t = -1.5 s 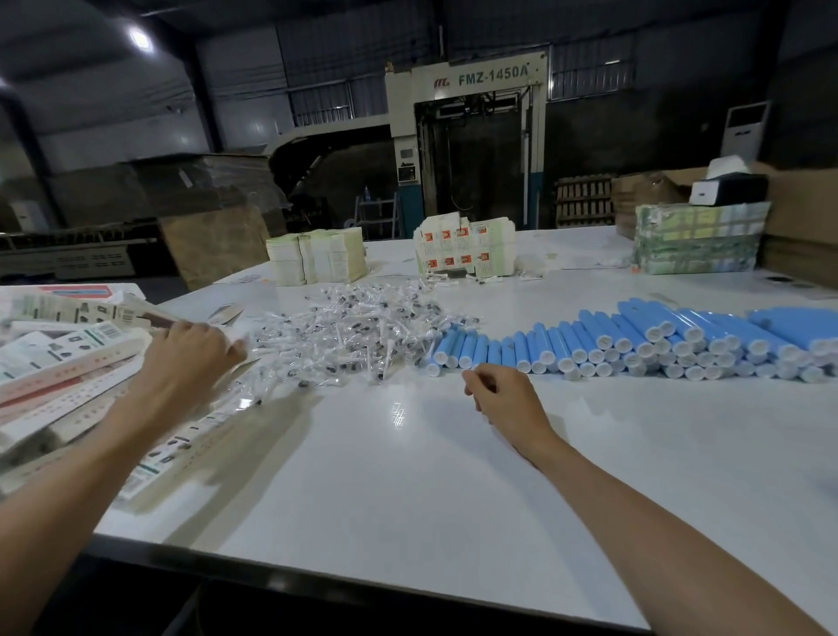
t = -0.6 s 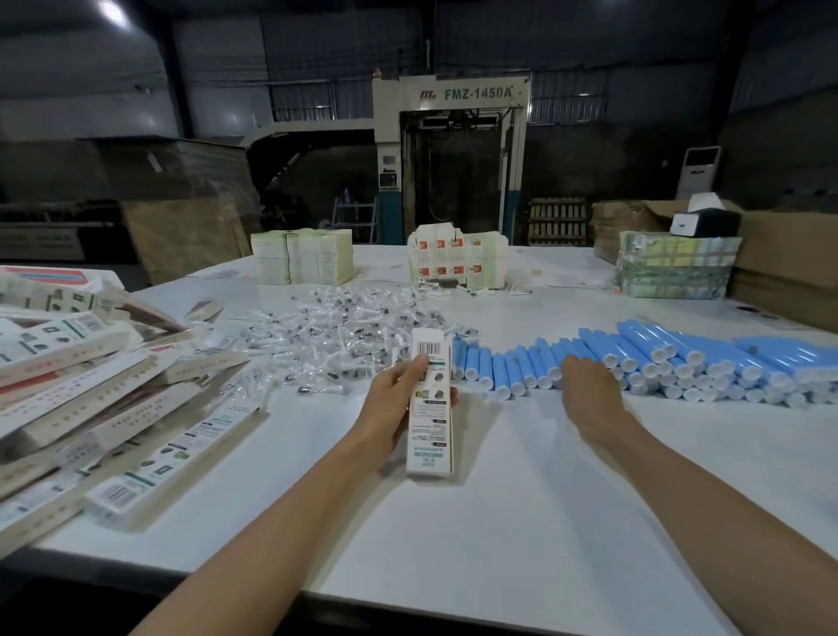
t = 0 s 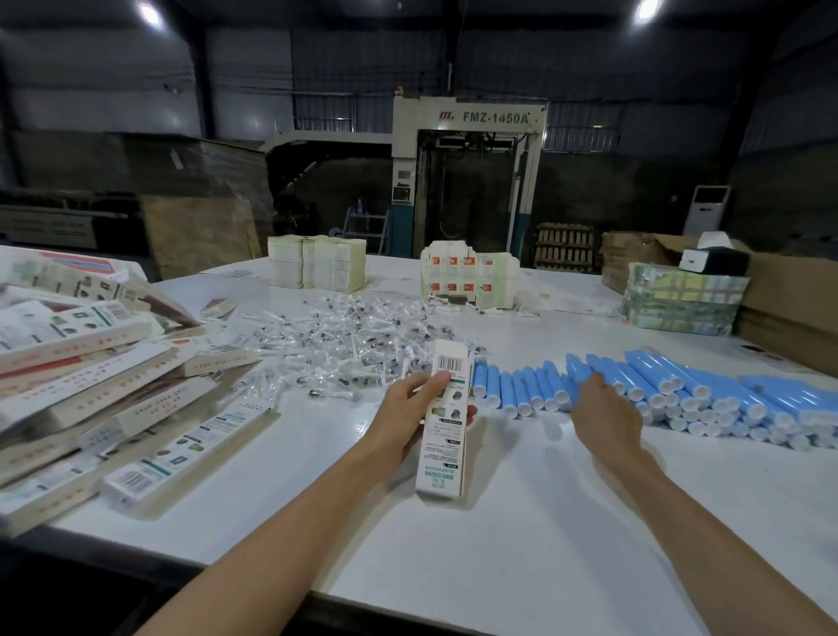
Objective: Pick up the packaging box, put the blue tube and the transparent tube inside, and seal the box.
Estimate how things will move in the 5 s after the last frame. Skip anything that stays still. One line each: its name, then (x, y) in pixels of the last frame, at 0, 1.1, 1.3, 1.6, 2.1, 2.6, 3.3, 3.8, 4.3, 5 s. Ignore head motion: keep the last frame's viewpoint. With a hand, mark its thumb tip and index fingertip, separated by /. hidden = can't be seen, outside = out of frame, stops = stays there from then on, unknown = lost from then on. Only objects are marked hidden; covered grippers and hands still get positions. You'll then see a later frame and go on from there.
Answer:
white and pink printed packaging box: (445, 422) (446, 439) (446, 438) (415, 410) (374, 392) (396, 403) (489, 413) (493, 427) (489, 429) (487, 419)
blue tube: (581, 376) (496, 337) (492, 352) hidden hidden hidden hidden hidden hidden hidden
small transparent wrapped tube: hidden hidden hidden hidden hidden hidden (566, 333) (517, 323) (510, 345) hidden
left hand: (447, 374)/(455, 379) (464, 384)/(470, 386) (466, 386)/(468, 390) (421, 360)/(430, 375) (358, 347)/(374, 360) (394, 355)/(406, 366) (500, 368)/(499, 365) (501, 380)/(501, 371) (500, 378)/(505, 375) (489, 371)/(465, 333)
right hand: (592, 401)/(600, 390) (482, 327)/(483, 332) (479, 360)/(471, 372) (488, 354)/(479, 359) (412, 391)/(396, 367) (410, 373)/(395, 393) (562, 328)/(572, 303) (512, 311)/(527, 288) (515, 346)/(510, 334) (501, 375)/(510, 339)

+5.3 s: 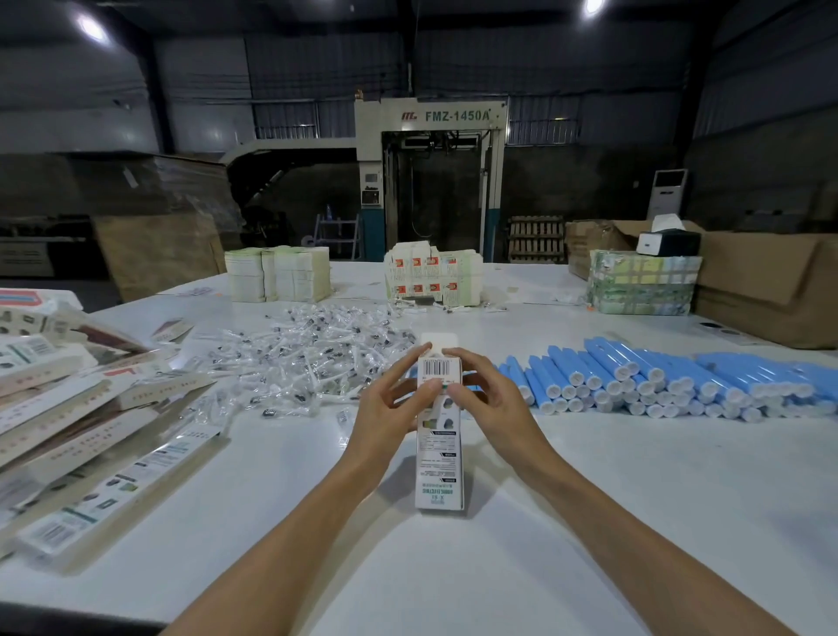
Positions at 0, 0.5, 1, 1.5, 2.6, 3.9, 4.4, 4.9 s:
white and pink printed packaging box: (440, 430) (441, 446) (442, 461) (445, 457) (444, 462) (436, 458) (432, 458) (423, 455)
left hand: (437, 377)/(426, 340) (442, 388)/(441, 365) (450, 398)/(450, 374) (451, 397)/(449, 372) (453, 402)/(438, 366) (466, 451)/(456, 354) (461, 450)/(455, 376) (451, 439)/(435, 369)
right hand: (450, 382)/(444, 351) (470, 365)/(463, 366) (471, 371)/(469, 367) (476, 352)/(469, 368) (464, 378)/(461, 378) (471, 382)/(468, 383) (470, 379)/(467, 384) (459, 388)/(449, 373)

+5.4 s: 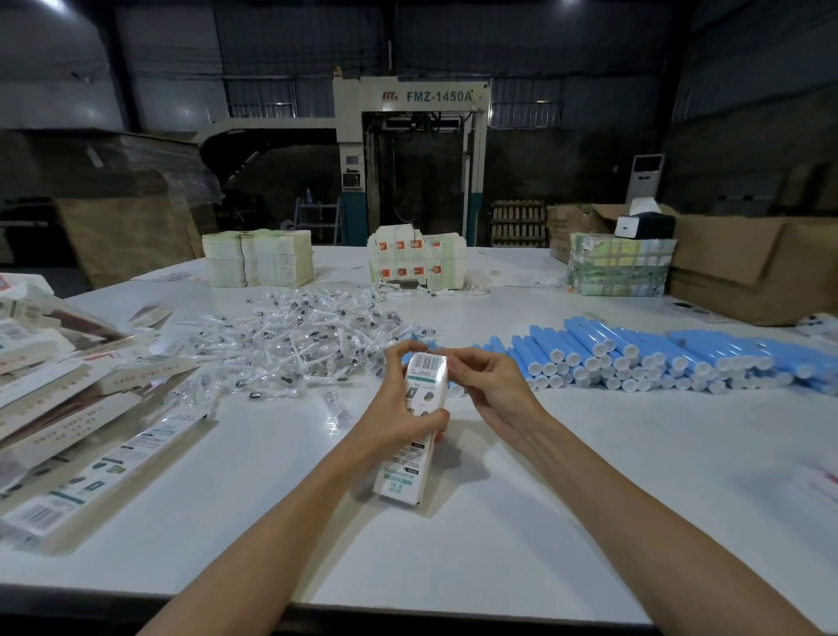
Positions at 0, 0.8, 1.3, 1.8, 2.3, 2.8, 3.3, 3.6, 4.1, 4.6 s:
white and pink printed packaging box: (411, 429) (445, 417) (653, 407) outside outside outside hidden hidden hidden hidden
white and pink printed packaging box: (107, 477) (107, 477) (107, 477) (107, 477) (107, 477) (107, 477) (107, 477) (107, 477) (83, 493) (356, 383)
left hand: (440, 416)/(424, 349) (452, 374)/(418, 337) (461, 429)/(453, 377) (457, 431)/(470, 414) (457, 433)/(470, 422) (443, 423)/(438, 415) (367, 405)/(369, 390) (213, 429)/(170, 401) (167, 424)/(158, 407) (373, 352)/(339, 339)
right hand: (446, 363)/(436, 355) (455, 375)/(427, 385) (635, 360)/(616, 372) outside outside (490, 341)/(496, 361) (438, 384)/(448, 408) (433, 384)/(442, 409) (431, 387)/(433, 411) (451, 377)/(452, 398)

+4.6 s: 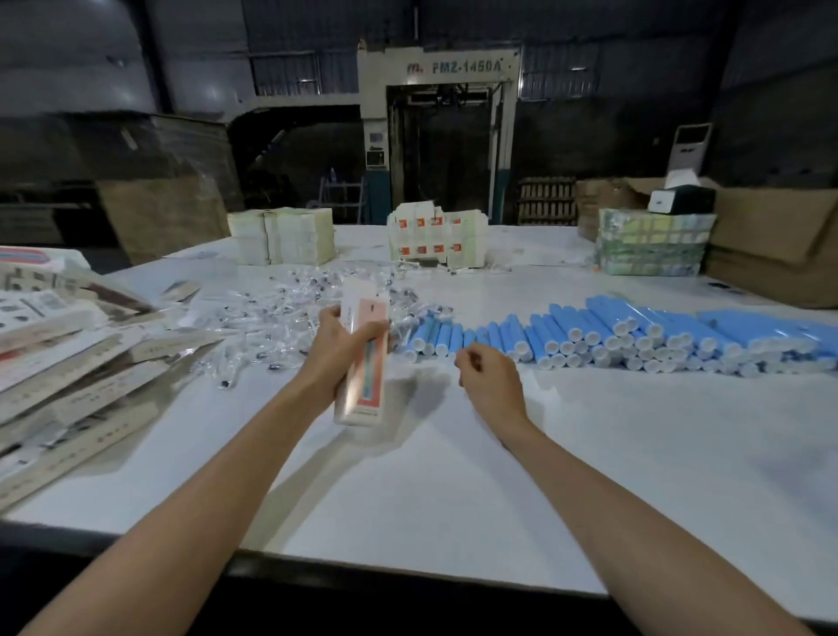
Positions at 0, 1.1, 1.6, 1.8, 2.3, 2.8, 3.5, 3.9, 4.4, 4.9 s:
white and pink printed packaging box: (364, 354) (367, 365) (380, 373) (382, 376) (375, 383) (367, 380) (298, 350) (314, 349) (416, 359) (461, 374)
blue tube: hidden (523, 297) (489, 250) (471, 246) (443, 267) (419, 296) hidden hidden hidden hidden
small transparent wrapped tube: hidden hidden hidden hidden hidden hidden hidden hidden (497, 299) (478, 251)
left hand: (386, 326)/(353, 314) (395, 327)/(395, 319) (409, 335)/(408, 328) (415, 338)/(416, 329) (418, 336)/(416, 321) (406, 335)/(404, 326) (309, 316)/(307, 315) (334, 320)/(329, 315) (434, 330)/(428, 317) (472, 344)/(468, 322)
right hand: (464, 353)/(464, 374) (534, 307)/(539, 307) (465, 283)/(463, 275) (439, 268)/(469, 230) (422, 288)/(429, 295) (410, 297)/(420, 279) (346, 356)/(340, 357) (354, 343)/(355, 352) (493, 295)/(505, 261) (475, 247)/(488, 226)

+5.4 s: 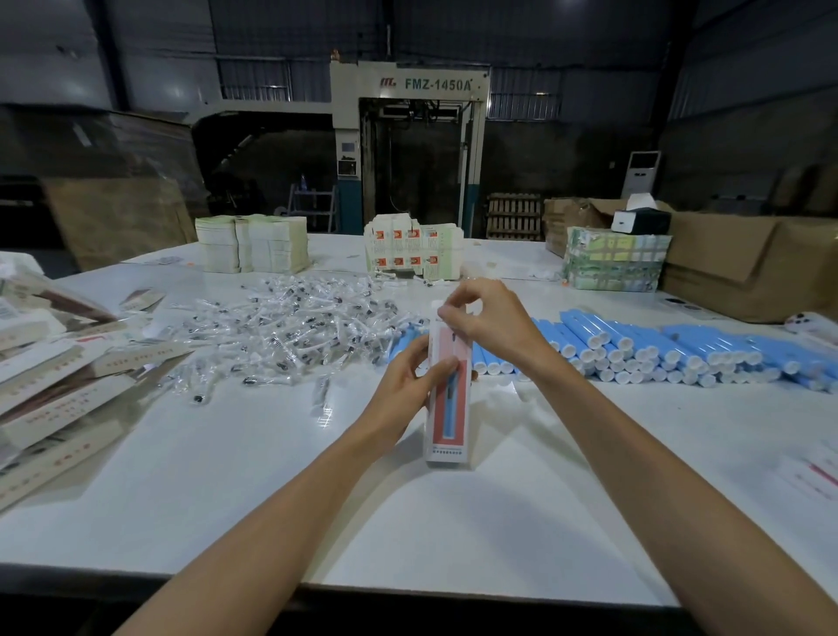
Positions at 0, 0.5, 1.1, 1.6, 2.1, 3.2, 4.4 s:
white and pink printed packaging box: (449, 387) (440, 385) (443, 389) (444, 399) (451, 418) (447, 404) (434, 415)
left hand: (452, 353)/(450, 334) (445, 351)/(414, 311) (444, 353)/(433, 316) (449, 361)/(444, 330) (468, 374)/(459, 336) (462, 366)/(444, 313) (439, 348)/(429, 336)
right hand: (443, 308)/(447, 309) (461, 340)/(467, 317) (450, 347)/(449, 320) (463, 338)/(450, 328) (477, 331)/(473, 328) (475, 333)/(468, 332) (458, 347)/(452, 341)

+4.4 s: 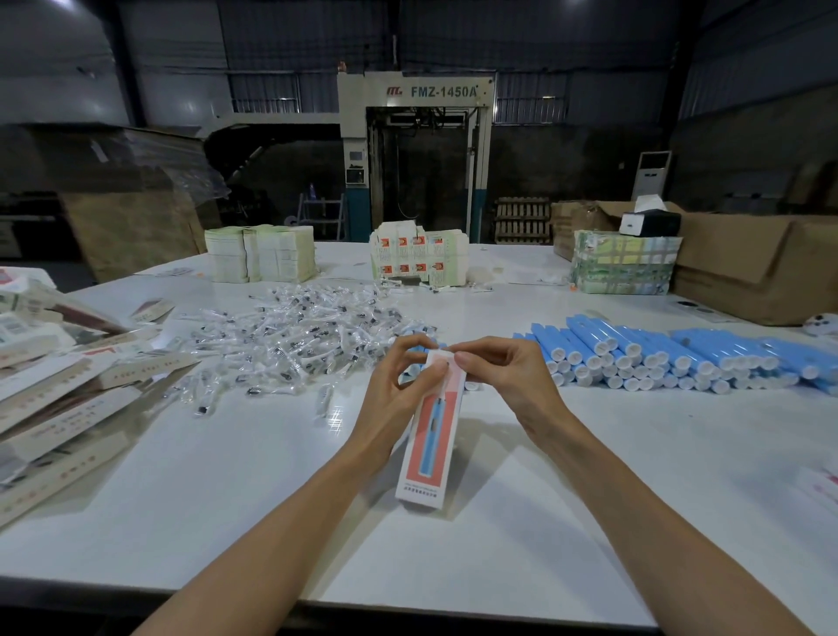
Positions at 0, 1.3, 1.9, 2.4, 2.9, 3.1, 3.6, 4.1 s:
white and pink printed packaging box: (432, 428) (448, 390) (821, 352) outside outside outside hidden hidden
left hand: (439, 358)/(429, 345) (441, 372)/(425, 378) (462, 430)/(474, 418) (462, 433)/(477, 428) (460, 431)/(475, 428) (453, 414)/(457, 416) (428, 400)/(415, 387) (129, 379)/(116, 354)
right hand: (459, 356)/(453, 350) (450, 412)/(453, 370) (806, 362)/outside outside (754, 364)/(747, 375) (551, 347)/(560, 373) (449, 381)/(455, 408) (445, 380)/(447, 409)

